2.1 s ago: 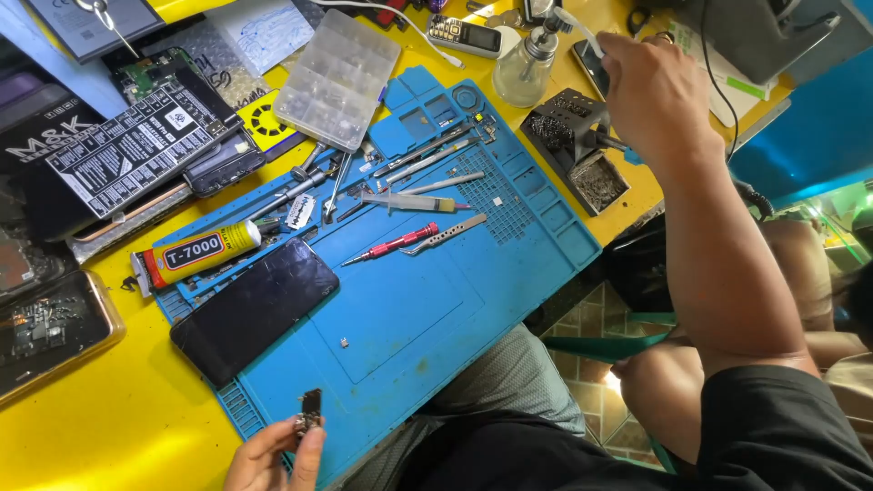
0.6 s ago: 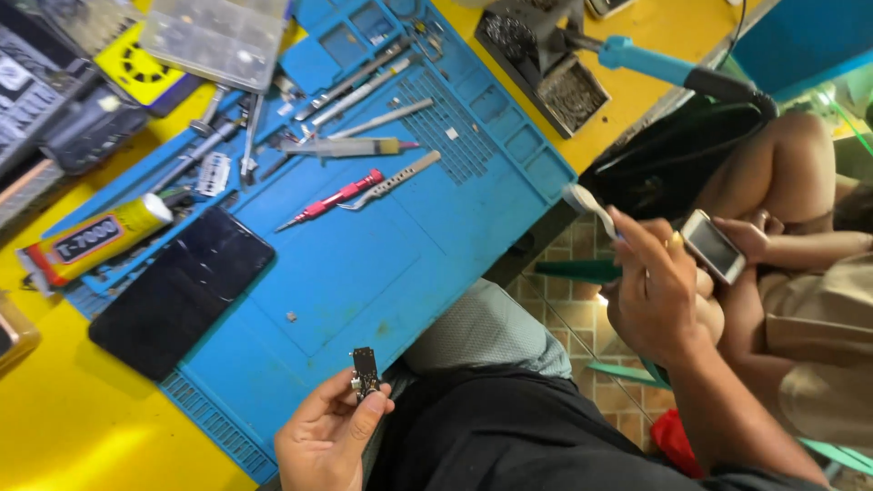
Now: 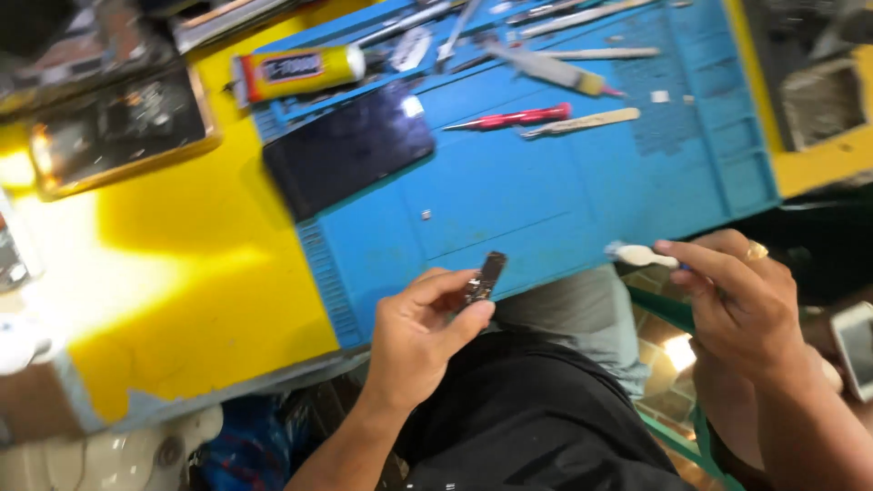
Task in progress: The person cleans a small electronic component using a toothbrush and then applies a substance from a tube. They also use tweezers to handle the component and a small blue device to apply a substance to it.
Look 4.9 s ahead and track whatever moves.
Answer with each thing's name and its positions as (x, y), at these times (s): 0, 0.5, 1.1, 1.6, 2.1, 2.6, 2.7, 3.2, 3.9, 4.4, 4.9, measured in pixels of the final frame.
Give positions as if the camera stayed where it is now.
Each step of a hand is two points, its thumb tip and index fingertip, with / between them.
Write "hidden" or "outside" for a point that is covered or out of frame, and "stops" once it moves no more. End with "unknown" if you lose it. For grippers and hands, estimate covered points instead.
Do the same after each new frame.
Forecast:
small dark circuit board: (486, 278) (434, 255) (425, 240) (404, 240) (408, 238) (335, 170) (346, 165) (371, 172) (374, 177) (376, 183) (380, 197)
white and blue toothbrush: (689, 265) (493, 216) (474, 198) (517, 136) (470, 219) (445, 106) (446, 91) (458, 84) (446, 123) (467, 84) (445, 141)
left hand: (486, 308)/(482, 270) (442, 290)/(432, 258) (432, 273)/(422, 246) (408, 266)/(396, 244) (410, 249)/(407, 228) (349, 189)/(351, 178) (363, 189)/(363, 180) (383, 202)/(383, 185) (392, 206)/(388, 186) (392, 213)/(392, 193) (395, 226)/(389, 209)
right hand: (684, 257)/(663, 248) (474, 238)/(462, 228) (457, 219)/(449, 211) (500, 136)/(491, 132) (435, 240)/(427, 220) (425, 119)/(410, 109) (428, 98)/(396, 86) (445, 88)/(411, 105) (424, 131)/(393, 138) (454, 86)/(417, 106) (428, 153)/(398, 162)

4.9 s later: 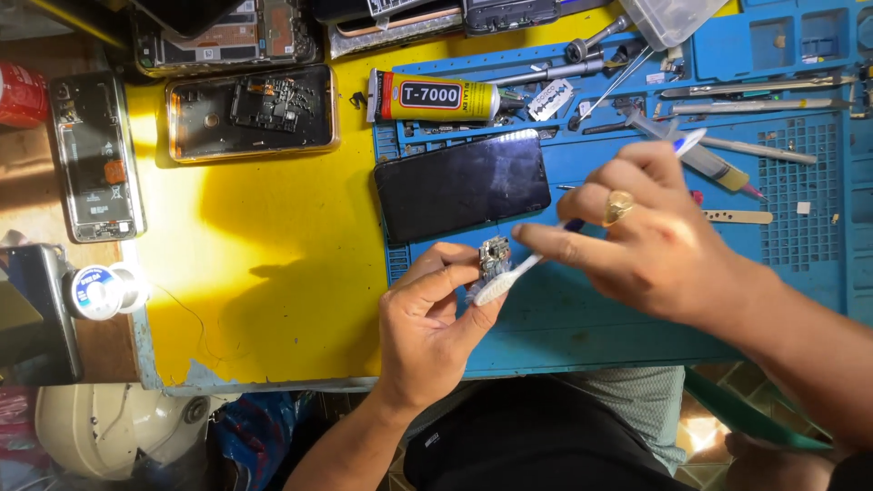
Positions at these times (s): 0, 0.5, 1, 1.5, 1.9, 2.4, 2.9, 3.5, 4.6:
small dark circuit board: (494, 258) (489, 255) (476, 261) (493, 254) (496, 256) (491, 259) (491, 261) (479, 259) (496, 269)
white and blue toothbrush: (580, 222) (601, 188) (648, 150) (593, 206) (596, 204) (583, 216) (595, 197) (578, 209) (572, 232)
right hand: (558, 230)/(522, 229) (574, 185)/(536, 196) (593, 160)/(579, 158) (560, 211)/(532, 210) (566, 207)/(533, 209) (556, 214)/(525, 222) (562, 196)/(531, 205) (555, 217)/(527, 213) (548, 228)/(518, 240)

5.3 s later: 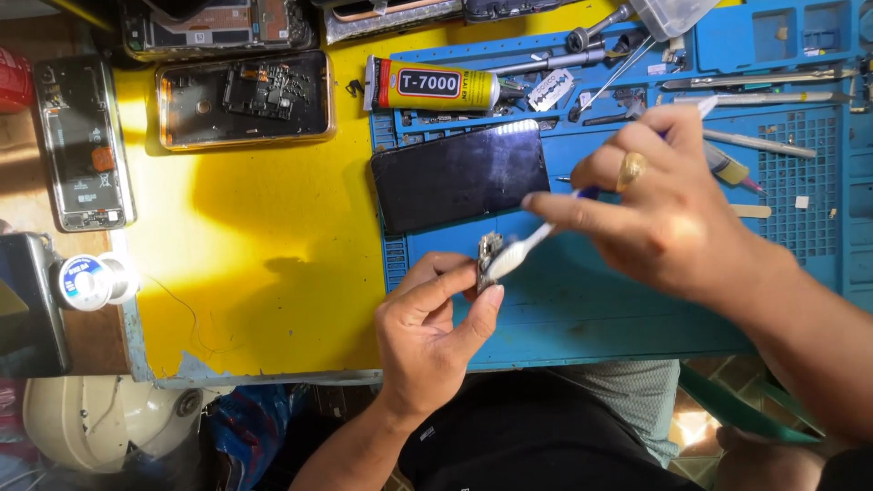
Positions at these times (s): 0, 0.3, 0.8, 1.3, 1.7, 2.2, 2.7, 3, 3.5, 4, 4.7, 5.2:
white and blue toothbrush: (595, 192) (642, 153) (580, 214) (579, 215) (639, 157) (587, 200) (589, 212) (588, 202) (573, 221) (593, 193) (646, 141) (594, 204)
right hand: (558, 192)/(529, 200) (602, 154)/(572, 156) (547, 221)/(521, 221) (553, 219)/(524, 221) (599, 182)/(582, 137) (528, 233)/(535, 214) (536, 244)/(533, 227) (531, 233)/(537, 217) (518, 245)/(522, 238) (531, 223)/(539, 213) (584, 164)/(583, 156) (534, 236)/(541, 218)

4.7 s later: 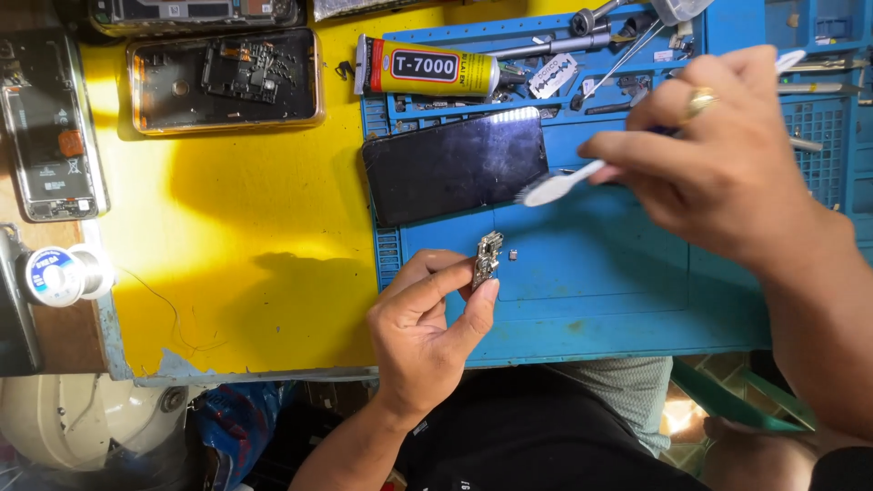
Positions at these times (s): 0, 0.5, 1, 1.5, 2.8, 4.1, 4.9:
small dark circuit board: (487, 258) (492, 252) (484, 255) (487, 261) (495, 244) (497, 238) (553, 294)
white and blue toothbrush: (652, 136) (597, 201) (591, 218) (639, 201) (613, 195) (609, 226) (667, 248)
left hand: (494, 288)/(488, 270) (501, 292)/(493, 265) (507, 290)/(497, 263) (501, 292)/(495, 273) (506, 284)/(499, 255) (491, 268)/(503, 273) (577, 322)/(550, 274)
right hand: (587, 159)/(586, 150) (533, 235)/(542, 215) (536, 251)/(536, 230) (579, 239)/(571, 215) (552, 214)/(557, 205) (564, 278)/(555, 216) (601, 282)/(587, 281)

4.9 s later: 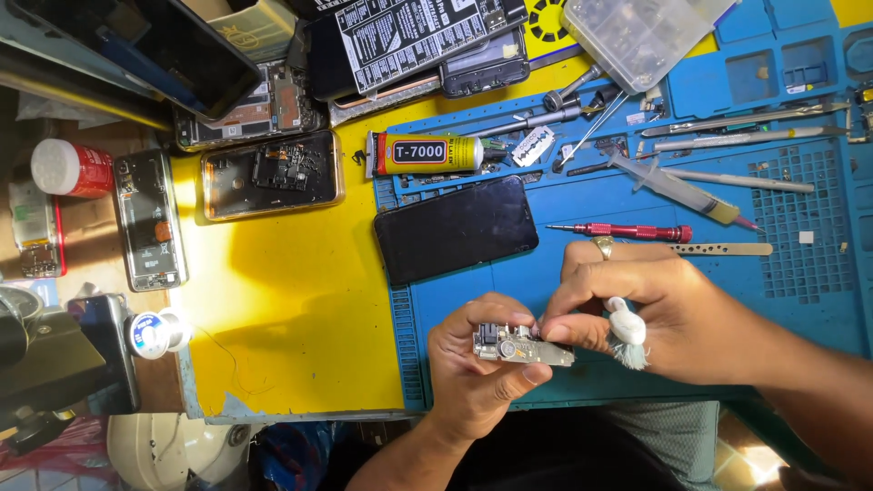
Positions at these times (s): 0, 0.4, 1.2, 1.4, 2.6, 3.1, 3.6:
small dark circuit board: (521, 346) (521, 351) (484, 324) (484, 326) (486, 314) (495, 309) (471, 307)
white and blue toothbrush: (615, 304) (617, 313) (579, 267) (585, 267) (617, 215) (581, 262) (618, 212)
left hand: (544, 371)/(522, 327) (541, 377)/(518, 330) (501, 344)/(505, 322) (510, 347)/(508, 333) (500, 332)/(497, 319) (501, 333)/(497, 308) (485, 327)/(484, 310)
right hand: (557, 336)/(549, 335) (555, 345)/(548, 342) (564, 274)/(539, 288) (565, 263)/(540, 285) (612, 218)/(562, 234) (542, 269)/(531, 282) (582, 222)/(561, 233)

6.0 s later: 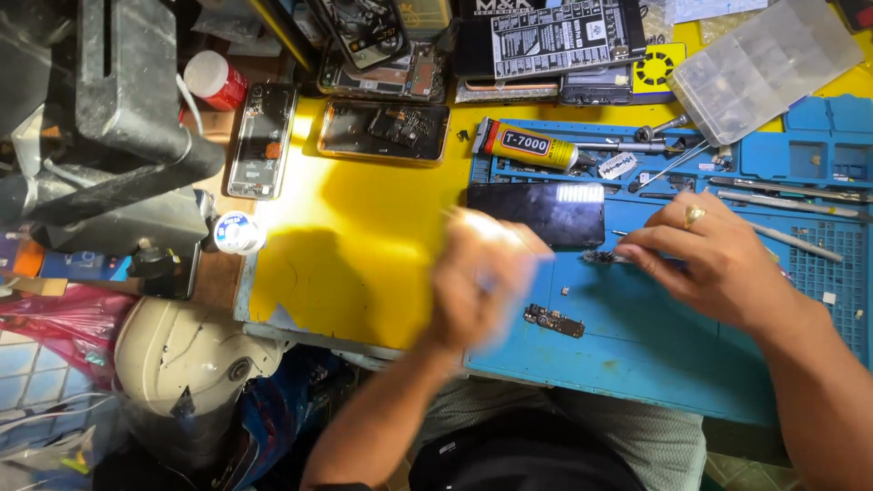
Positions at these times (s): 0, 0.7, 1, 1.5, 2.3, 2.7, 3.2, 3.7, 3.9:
small dark circuit board: (554, 321) (554, 321) (554, 321) (556, 320) (600, 288) (614, 288) (614, 292) (610, 293) (605, 296)
white and blue toothbrush: (662, 263) (679, 259) stops
right hand: (623, 256)/(627, 246) (712, 224)/(726, 215) (738, 88)/(733, 126) (644, 243)/(636, 233) (620, 300)/(612, 304) (630, 288)/(624, 306) (638, 304)/(614, 302) (628, 321)/(616, 293) (629, 322)/(624, 283)

